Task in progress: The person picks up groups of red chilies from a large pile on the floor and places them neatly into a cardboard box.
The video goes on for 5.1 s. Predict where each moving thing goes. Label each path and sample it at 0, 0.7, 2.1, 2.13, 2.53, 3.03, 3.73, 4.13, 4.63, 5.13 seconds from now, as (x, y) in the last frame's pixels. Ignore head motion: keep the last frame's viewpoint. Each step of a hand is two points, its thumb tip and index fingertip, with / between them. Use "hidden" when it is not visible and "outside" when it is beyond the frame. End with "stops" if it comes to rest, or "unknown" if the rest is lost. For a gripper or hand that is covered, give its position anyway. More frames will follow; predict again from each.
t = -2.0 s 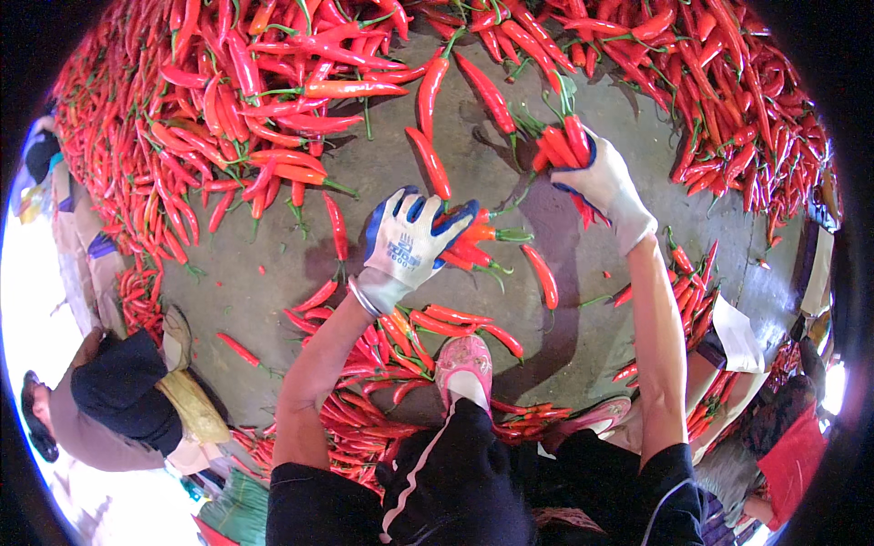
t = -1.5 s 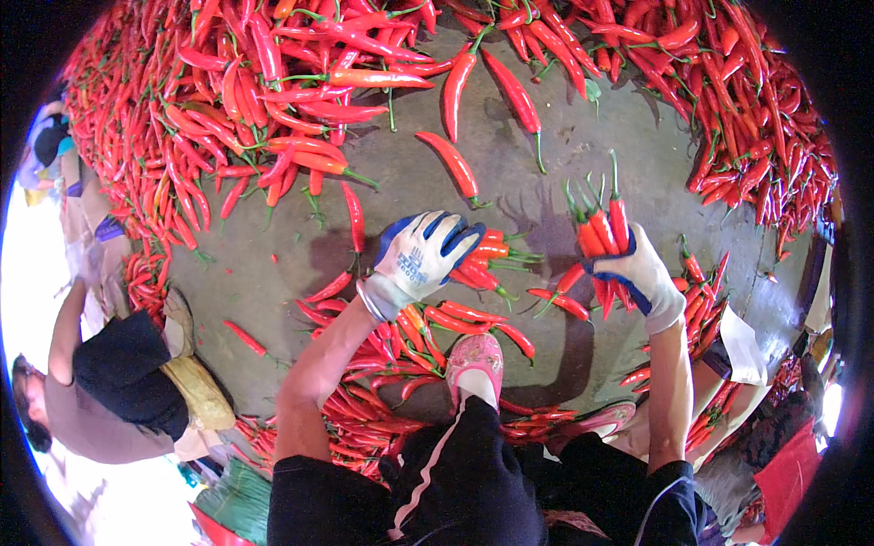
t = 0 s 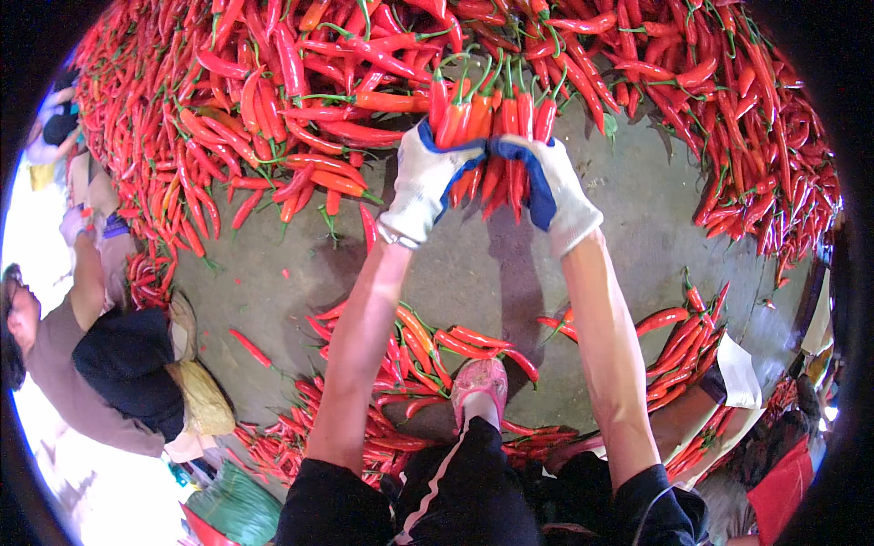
bunch of red chilies: (460, 126) (553, 154) (590, 223) (599, 225) (704, 385) (731, 452) (691, 493) (687, 483) (691, 489) (691, 489)
bunch of red chilies: (523, 130) (531, 209) (611, 236) (614, 238) (663, 357) (703, 433) (659, 478) (662, 462) (663, 490) (634, 488)
left hand: (485, 151)/(469, 123) (519, 179)/(539, 137) (573, 257)/(569, 215) (577, 264)/(573, 225) (631, 377)/(637, 358) (696, 451)/(702, 427) (653, 487)/(659, 478) (653, 488)/(641, 481) (657, 456)/(671, 453) (653, 457)/(662, 458)
right hand: (503, 143)/(499, 139) (550, 189)/(538, 178) (574, 260)/(581, 225) (578, 266)/(582, 233) (643, 396)/(637, 371) (690, 450)/(691, 431) (650, 489)/(661, 465) (655, 468)/(665, 458) (657, 484)/(661, 480) (627, 489)/(640, 491)

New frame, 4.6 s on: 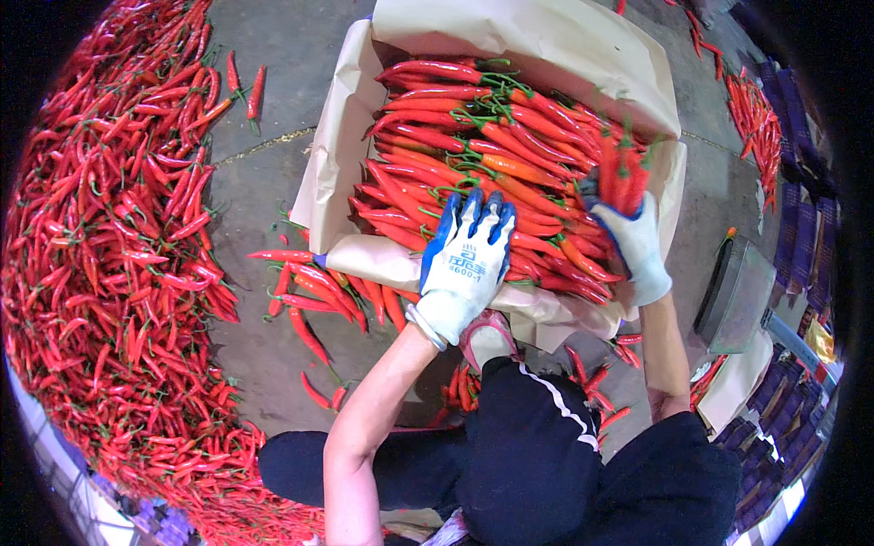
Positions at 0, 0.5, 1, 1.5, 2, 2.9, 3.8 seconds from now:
bunch of red chilies: (621, 175) (611, 230) (510, 241) (480, 172) (426, 148) hidden hidden
left hand: (503, 251)/(510, 208) (506, 256)/(522, 222) (552, 280)/(503, 211) (465, 188)/(464, 131) (400, 176)/(412, 144) (266, 304)/(260, 282) (375, 444)/(360, 443)
right hand: (593, 206)/(597, 181) (604, 251)/(624, 211) (507, 273)/(516, 221) (565, 227)/(559, 181) (533, 216)/(530, 184) (438, 174)/(433, 142) (431, 392)/(407, 386)

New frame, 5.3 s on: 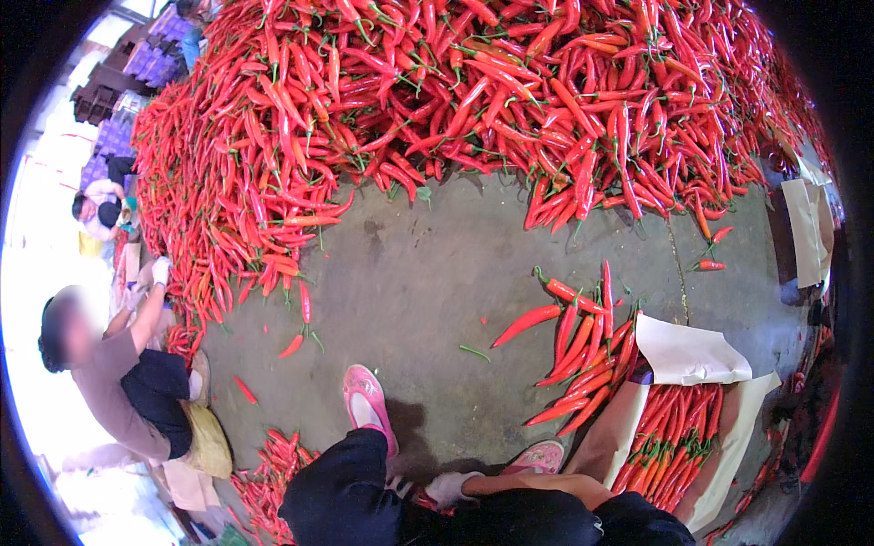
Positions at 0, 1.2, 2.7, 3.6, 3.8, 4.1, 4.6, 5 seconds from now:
handful of red chilies: hidden hidden (504, 130) (527, 175) (470, 199) (425, 210) (404, 220) (404, 220)
left hand: (423, 471)/(418, 455) (476, 111)/(450, 100) (487, 153)/(472, 117) (527, 161)/(533, 138) (454, 190)/(472, 166) (388, 213)/(415, 186) (469, 291)/(485, 267) (461, 280)/(462, 268)
right hand: (435, 495)/(437, 489) (512, 100)/(544, 74) (635, 176)/(640, 181) (565, 158)/(551, 160) (476, 196)/(475, 202) (426, 263)/(457, 228) (563, 220)/(578, 203) (569, 188)/(587, 180)

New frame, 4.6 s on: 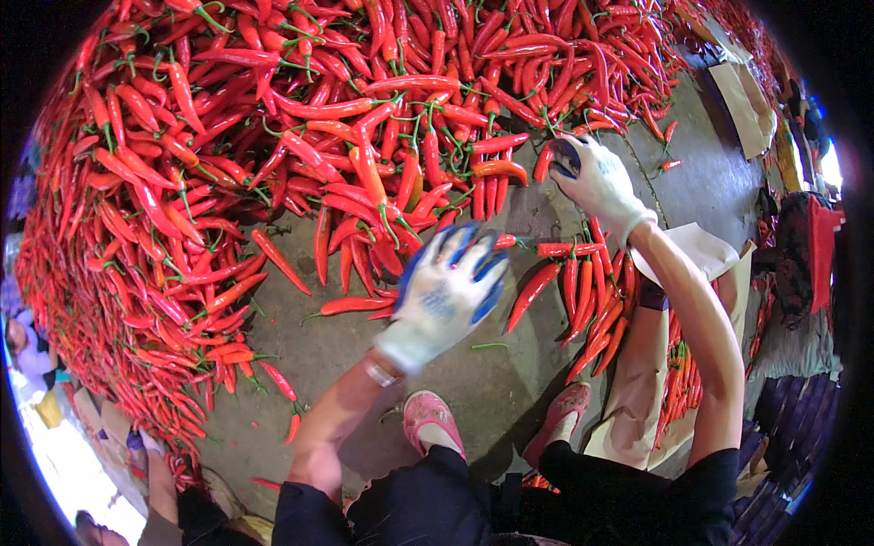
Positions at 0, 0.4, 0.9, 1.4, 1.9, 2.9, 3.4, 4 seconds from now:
short red chili: (504, 242) (504, 242) (504, 242) (494, 244) (387, 343) hidden hidden hidden
orange-red chili: hidden hidden hidden hidden (421, 284) (513, 316) (434, 364) (456, 360)
bunch of red chilies: hidden hidden hidden hidden hidden (447, 333) (431, 342) (378, 372)
left hand: (487, 290)/(498, 257) (454, 269)/(447, 254) (464, 298)/(465, 272) (482, 266)/(474, 241) (392, 341)/(385, 322) (428, 335)/(439, 306) (414, 338)/(418, 323) (399, 381)/(385, 356)
right hand: (553, 169)/(562, 145) (534, 125)/(549, 112) (573, 256)/(583, 266) (537, 318)/(542, 285) (511, 311)/(513, 272) (524, 299)/(515, 300) (517, 317)/(523, 289) (500, 364)/(492, 332)

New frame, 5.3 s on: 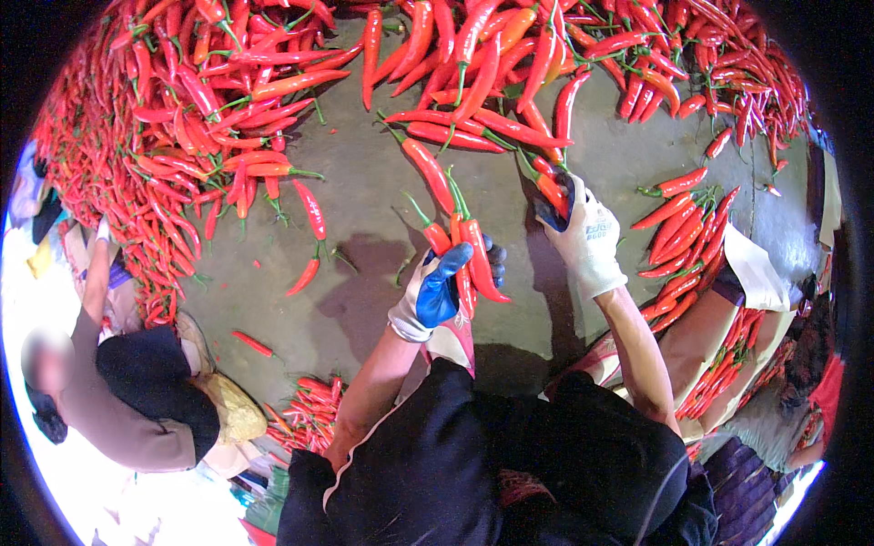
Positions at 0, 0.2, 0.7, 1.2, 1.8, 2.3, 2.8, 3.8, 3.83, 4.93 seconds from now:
bunch of red chilies: (462, 257) (417, 248) (385, 200) (427, 164) (387, 195) (420, 189) (412, 206) (460, 162) (472, 156) (449, 214)
bunch of red chilies: (552, 191) (555, 233) (549, 242) (568, 193) (546, 242) (547, 202) (546, 165) (577, 223) (581, 223) (584, 175)
left hand: (456, 249)/(480, 239) (415, 250)/(429, 225) (396, 201)/(392, 171) (445, 177)/(408, 149) (417, 195)/(403, 186) (443, 196)/(403, 173) (433, 218)/(407, 195) (460, 181)/(448, 134) (464, 177)/(458, 128) (472, 237)/(467, 211)
right hand: (546, 219)/(570, 183) (554, 254)/(568, 213) (544, 267)/(560, 232) (561, 218)/(582, 184) (561, 268)/(553, 228) (548, 221)/(548, 176) (556, 174)/(555, 136) (566, 233)/(560, 212) (569, 232)/(563, 210) (572, 199)/(583, 153)

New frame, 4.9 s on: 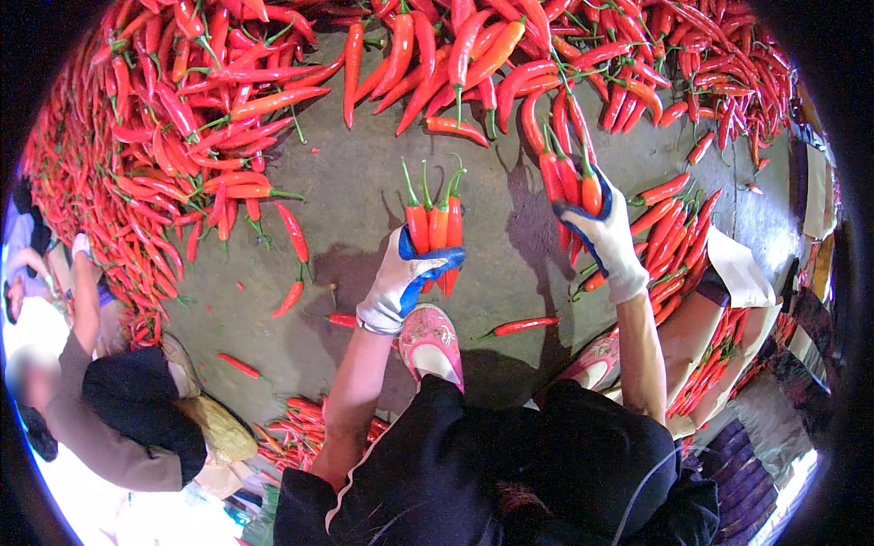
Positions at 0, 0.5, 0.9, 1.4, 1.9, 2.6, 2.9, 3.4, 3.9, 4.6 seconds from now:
bunch of red chilies: (434, 232) (463, 222) (535, 234) (500, 270) (530, 253) (529, 252) (519, 263) (468, 275) (498, 199) (532, 215)
bunch of red chilies: (569, 188) (594, 247) (614, 266) (557, 181) (576, 138) (587, 196) (545, 101) (625, 208) (606, 211) (563, 232)
curved red chili: (519, 82) (519, 82) (519, 82) (519, 82) (519, 82) (519, 82) (502, 98) (559, 187) (559, 187) hidden
left hand: (458, 254)/(452, 227) (491, 247)/(471, 210) (503, 234)/(538, 203) (481, 258)/(504, 238) (507, 242)/(543, 209) (502, 253)/(525, 213) (491, 258)/(516, 223) (479, 299)/(477, 244) (517, 222)/(510, 194) (540, 240)/(520, 187)
right hand: (557, 213)/(569, 165) (597, 265)/(590, 236) (623, 274)/(611, 241) (556, 206)/(569, 157) (573, 157)/(592, 122) (592, 221)/(604, 177) (545, 128)/(554, 72) (623, 215)/(621, 185) (593, 218)/(603, 190) (557, 232)/(550, 223)

